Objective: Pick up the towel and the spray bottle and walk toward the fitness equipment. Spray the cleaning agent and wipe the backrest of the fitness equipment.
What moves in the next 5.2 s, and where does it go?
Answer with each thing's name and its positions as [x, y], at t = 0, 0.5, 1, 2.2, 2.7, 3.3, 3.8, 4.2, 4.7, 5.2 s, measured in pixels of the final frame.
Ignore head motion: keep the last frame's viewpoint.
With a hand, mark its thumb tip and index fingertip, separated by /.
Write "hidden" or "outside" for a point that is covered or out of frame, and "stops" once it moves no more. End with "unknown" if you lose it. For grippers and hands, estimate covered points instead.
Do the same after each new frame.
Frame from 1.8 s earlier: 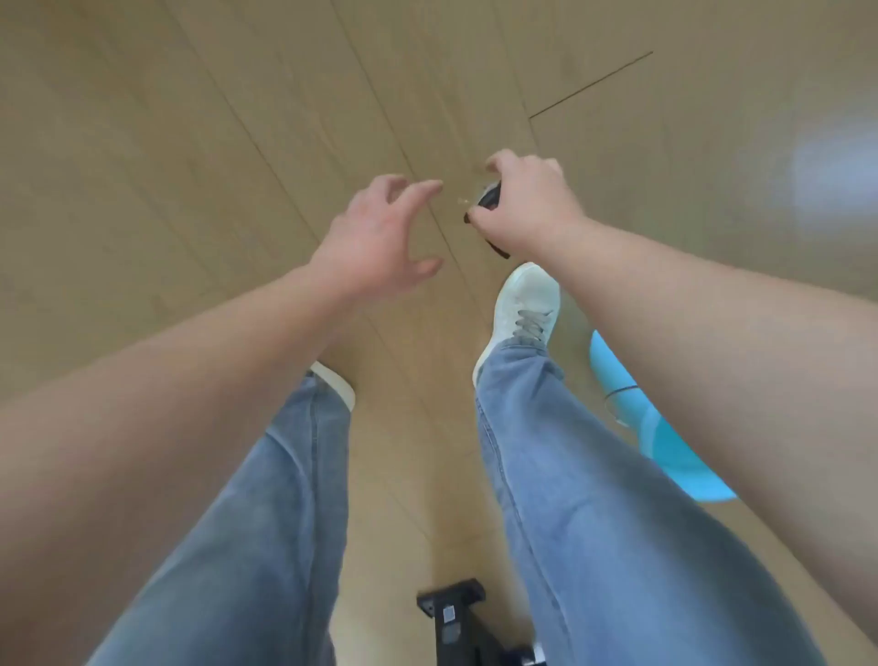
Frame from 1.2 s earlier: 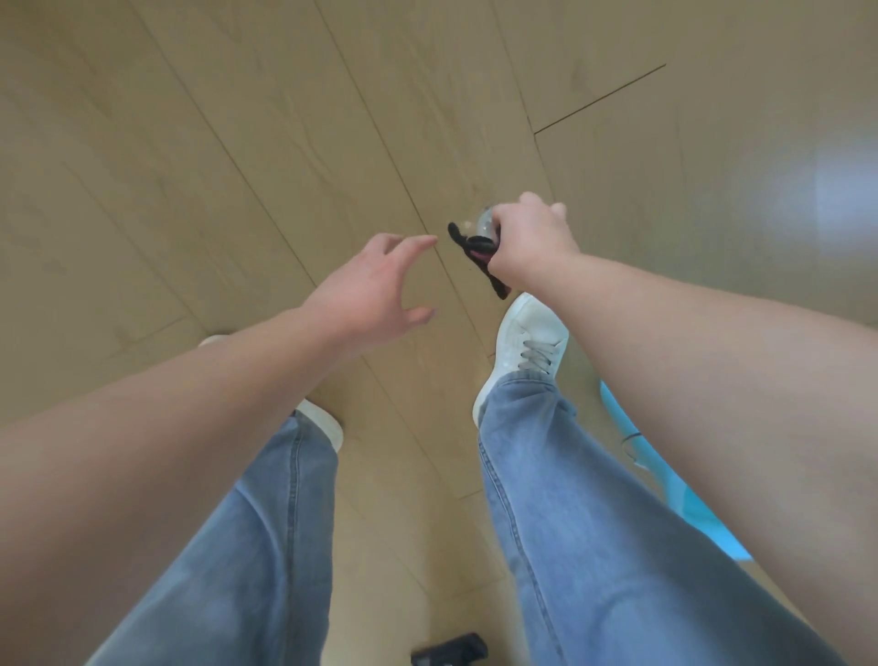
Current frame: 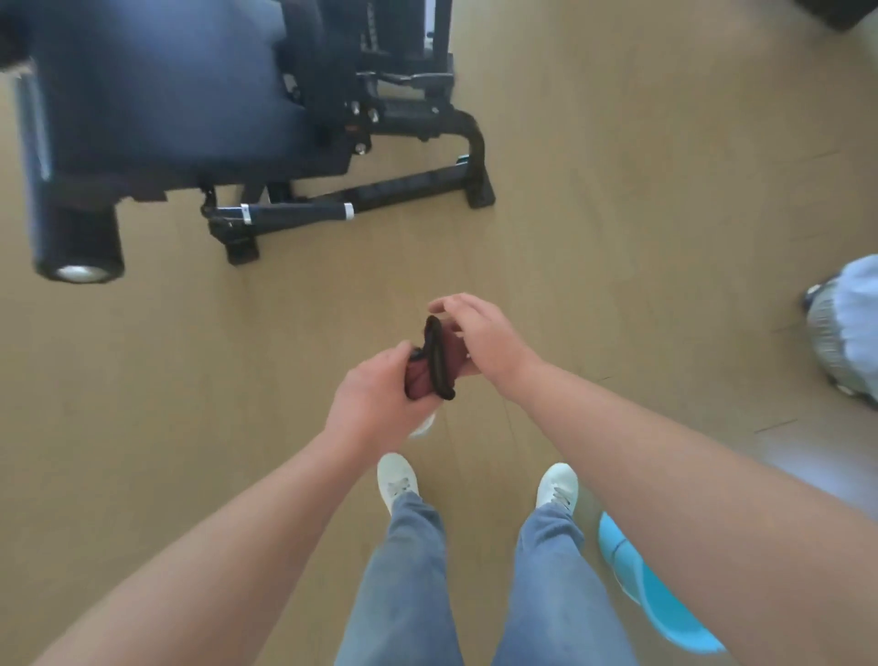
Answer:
dark red towel with black trim: [436, 361] [252, 172] outside outside outside outside outside outside outside outside
clear spray bottle with white nozzle: [424, 422] [309, 287] [325, 38] outside outside outside outside outside outside outside
left hand: [443, 389]/[420, 378] [265, 222]/[272, 209] outside outside outside outside outside outside outside outside
right hand: [444, 304]/[429, 317] [287, 337]/[276, 228] [290, 45]/[294, 15] outside outside outside outside outside outside outside

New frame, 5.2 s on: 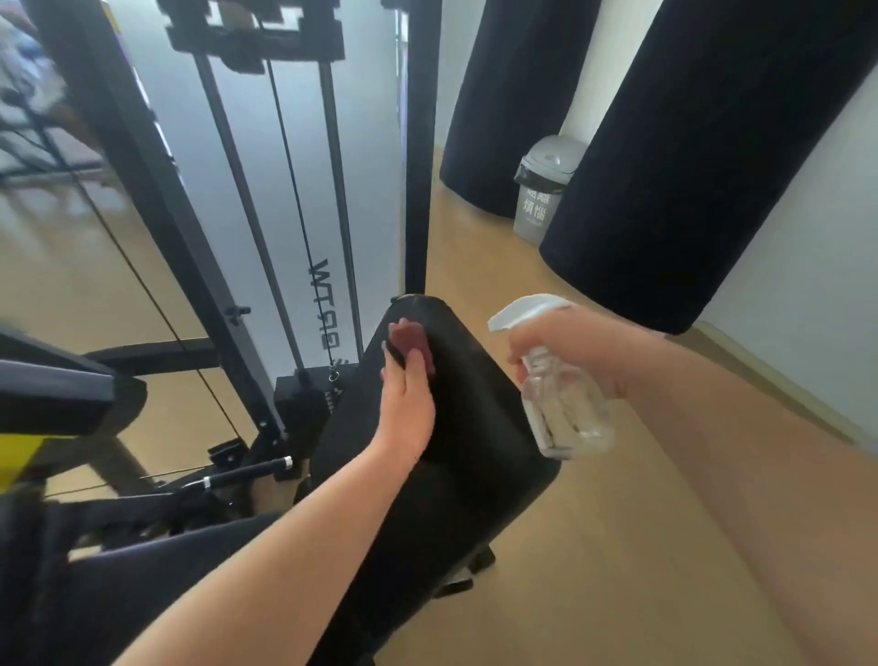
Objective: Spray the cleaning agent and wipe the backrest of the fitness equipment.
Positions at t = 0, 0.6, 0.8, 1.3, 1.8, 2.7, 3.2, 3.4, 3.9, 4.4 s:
dark red towel with black trim: [410, 345] [541, 417] [468, 324] [554, 422] [417, 339] [398, 331] [407, 434] [399, 357] [405, 349] [378, 468]
clear spray bottle with white nozzle: [558, 387] [596, 384] [586, 391] [579, 383] [581, 388] [453, 402] [461, 436] [472, 428] [470, 423] [432, 460]
left hand: [415, 345]/[404, 325] [547, 420]/[546, 405] [476, 328]/[473, 314] [556, 423]/[563, 415] [427, 335]/[387, 322] [410, 345]/[371, 308] [431, 457]/[407, 409] [429, 373]/[405, 330] [448, 379]/[429, 322] [401, 481]/[378, 438]
right hand: [508, 360]/[510, 362] [558, 360]/[544, 349] [543, 363]/[532, 353] [547, 355]/[535, 347] [535, 362]/[534, 354] [409, 365]/[411, 359] [418, 394]/[428, 391] [431, 381]/[443, 381] [433, 374]/[444, 378] [392, 412]/[415, 409]

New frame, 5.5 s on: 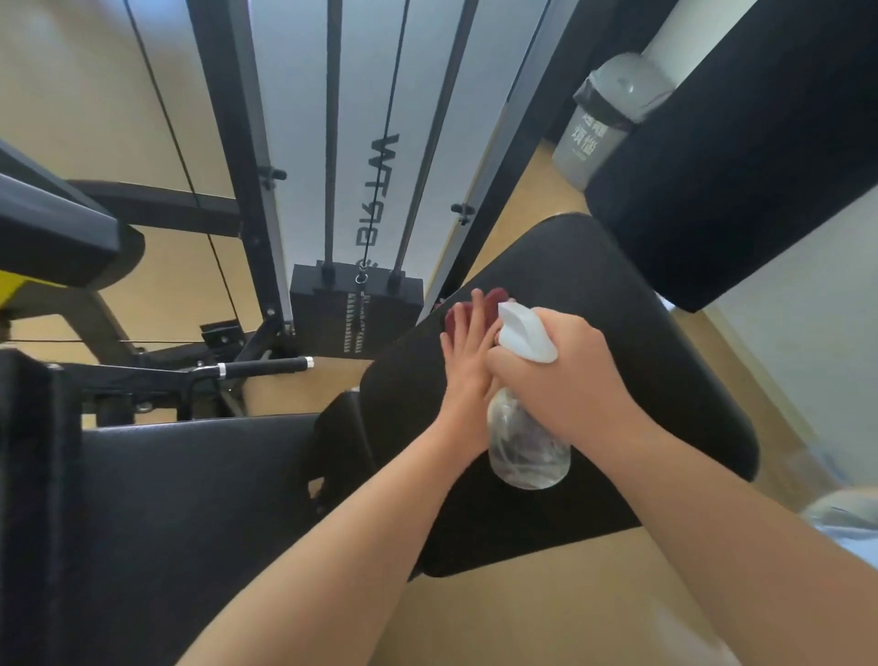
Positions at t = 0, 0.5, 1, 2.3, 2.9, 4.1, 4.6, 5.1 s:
dark red towel with black trim: [476, 310] [484, 260] [385, 333] [408, 356] [390, 373] [578, 453] [452, 288] [572, 494]
clear spray bottle with white nozzle: [527, 416] [556, 375] [512, 397] [484, 467] [510, 462] [731, 531] [639, 549] [696, 560]
left hand: [519, 341]/[496, 287] [493, 253]/[497, 259] [392, 333]/[395, 343] [436, 358]/[397, 343] [415, 380]/[394, 349] [605, 499]/[615, 443] [470, 290]/[443, 285] [609, 573]/[635, 515]
right hand: [494, 346]/[508, 354] [536, 305]/[562, 321] [487, 342]/[509, 346] [457, 402]/[476, 413] [488, 400]/[520, 410] [681, 445]/[741, 455] [590, 474]/[633, 475] [649, 473]/[700, 481]

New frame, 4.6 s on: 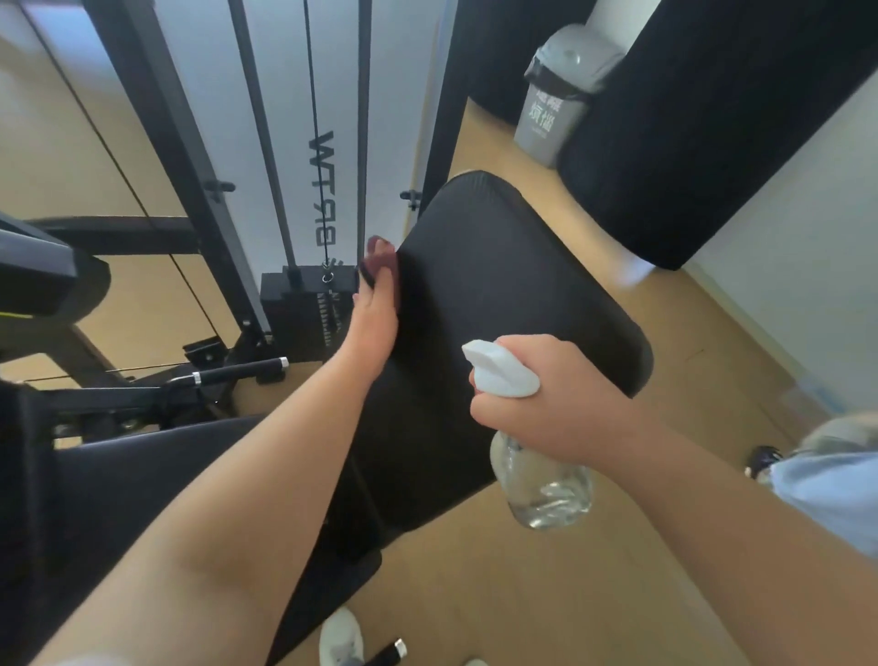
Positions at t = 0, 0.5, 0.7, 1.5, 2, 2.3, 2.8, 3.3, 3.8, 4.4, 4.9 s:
dark red towel with black trim: [379, 262] [495, 426] [475, 371] [448, 457] [334, 318] [361, 386] [347, 322] [387, 450] [336, 374] [322, 356] [365, 452]
clear spray bottle with white nozzle: [532, 453] [577, 451] [571, 460] [549, 541] [438, 504] [421, 492] [440, 447] [435, 459] [414, 466] [423, 464] [461, 501]
left hand: [390, 260]/[375, 262] [539, 494]/[546, 433] [507, 425]/[519, 372] [499, 481]/[479, 442] [336, 317]/[345, 326] [382, 403]/[364, 356] [368, 325]/[344, 302] [437, 469]/[401, 431] [358, 378]/[321, 369] [337, 354]/[307, 351] [390, 455]/[348, 435]
right hand: [487, 396]/[523, 390] [530, 384]/[573, 382] [522, 399]/[547, 399] [490, 483]/[517, 475] [402, 452]/[430, 447] [389, 433]/[414, 439] [416, 398]/[444, 399] [404, 416]/[408, 408] [388, 427]/[395, 421] [401, 424]/[412, 421] [432, 459]/[436, 448]

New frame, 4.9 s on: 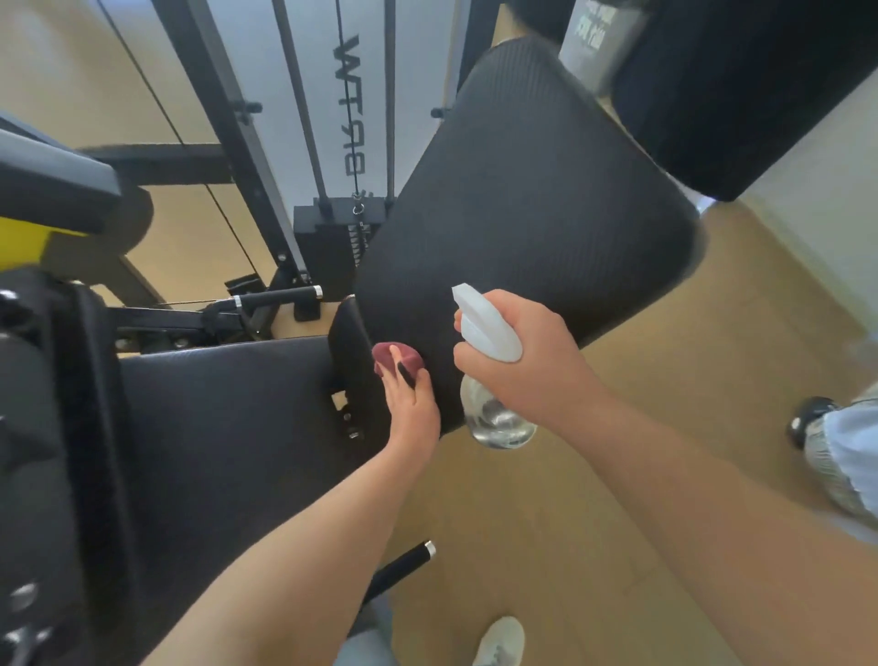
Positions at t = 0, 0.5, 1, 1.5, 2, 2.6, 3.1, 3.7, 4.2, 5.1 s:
dark red towel with black trim: [398, 361] [508, 362] [679, 235] [548, 327] [492, 366] [563, 353] [436, 430] [462, 396] [390, 342] [296, 417]
clear spray bottle with white nozzle: [494, 387] [761, 498] [819, 435] [660, 452] [613, 491] [612, 479] [545, 503] [535, 497] [451, 471] [375, 466]
left hand: [422, 364]/[381, 346] [591, 352]/[526, 330] [684, 299]/[716, 262] [570, 359]/[564, 354] [524, 401]/[527, 374] [572, 341]/[554, 294] [455, 428]/[413, 379] [469, 388]/[438, 352] [379, 315]/[356, 308] [269, 401]/[294, 403]
right hand: [465, 346]/[469, 336] [712, 437]/[723, 427] [798, 375]/[799, 366] [637, 411]/[638, 403] [593, 453]/[593, 451] [601, 445]/[593, 434] [525, 472]/[526, 464] [506, 475]/[504, 452] [421, 452]/[424, 428] [348, 432]/[356, 433]

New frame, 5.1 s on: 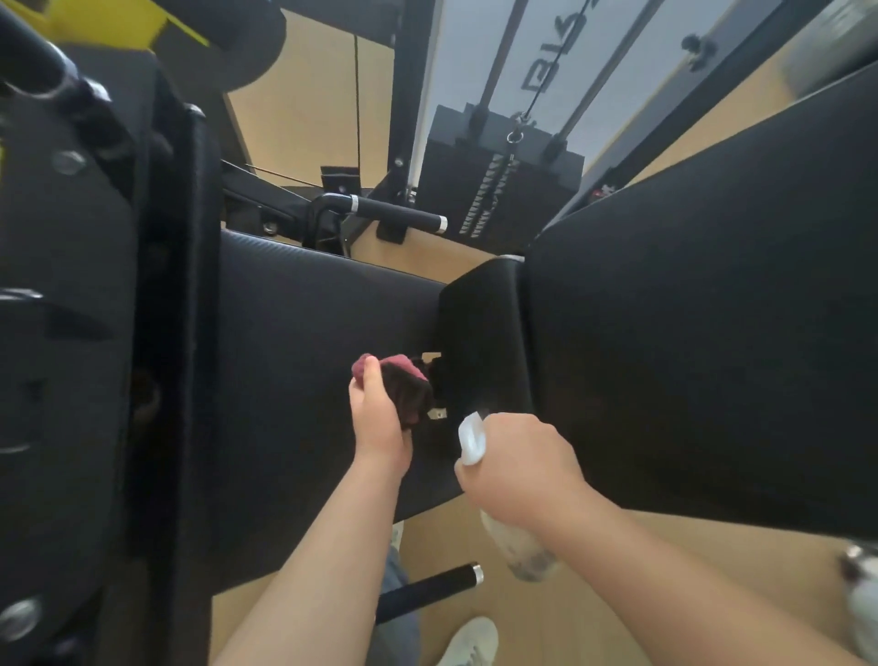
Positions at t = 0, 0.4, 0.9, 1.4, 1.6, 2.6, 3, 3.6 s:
dark red towel with black trim: [397, 384] [449, 386] [485, 276] [473, 397] [419, 357] [520, 233] [483, 422] [486, 258]
clear spray bottle with white nozzle: [505, 515] [555, 406] [535, 347] [518, 377] [517, 409] [526, 421] [519, 482] [508, 461]
left hand: [376, 356]/[394, 361] [452, 384]/[440, 357] [507, 285]/[480, 245] [482, 407]/[482, 374] [428, 353]/[412, 343] [527, 229]/[533, 221] [516, 449]/[498, 452] [472, 266]/[493, 254]
right hand: [477, 450]/[489, 456] [501, 352]/[526, 355] [500, 299]/[504, 297] [481, 330]/[498, 321] [485, 362]/[512, 363] [511, 382]/[530, 368] [501, 433]/[519, 418] [490, 429]/[502, 422]

